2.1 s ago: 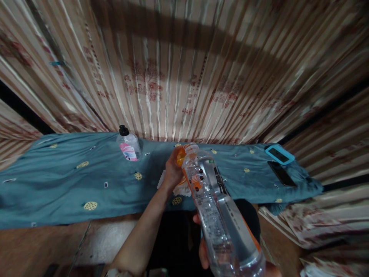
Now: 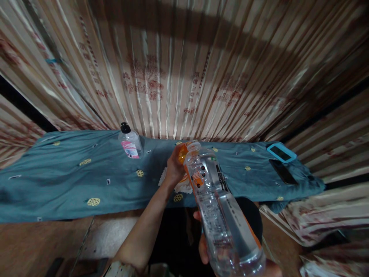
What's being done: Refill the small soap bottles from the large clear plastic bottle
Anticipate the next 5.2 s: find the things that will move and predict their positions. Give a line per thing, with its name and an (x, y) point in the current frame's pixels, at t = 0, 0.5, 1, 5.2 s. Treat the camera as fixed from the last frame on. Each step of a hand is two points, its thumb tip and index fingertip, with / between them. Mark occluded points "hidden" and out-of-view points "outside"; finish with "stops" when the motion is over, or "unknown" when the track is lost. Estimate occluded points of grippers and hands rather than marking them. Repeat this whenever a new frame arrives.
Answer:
right hand: (288, 276)/(229, 208) (226, 276)/(197, 188) (269, 267)/(213, 204) outside/(201, 212)

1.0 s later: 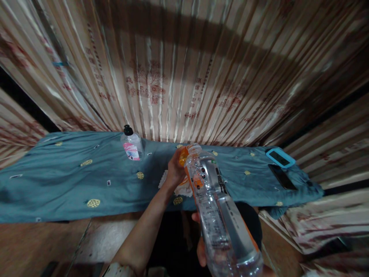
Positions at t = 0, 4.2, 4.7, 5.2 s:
right hand: (269, 271)/(213, 207) outside/(202, 214) unknown

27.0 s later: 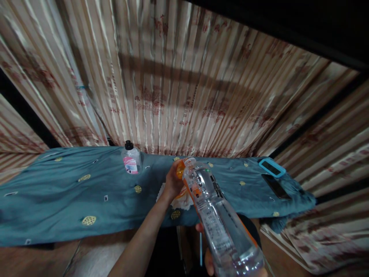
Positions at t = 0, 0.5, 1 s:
right hand: (263, 276)/(202, 231) outside/(202, 237) outside/(203, 230)

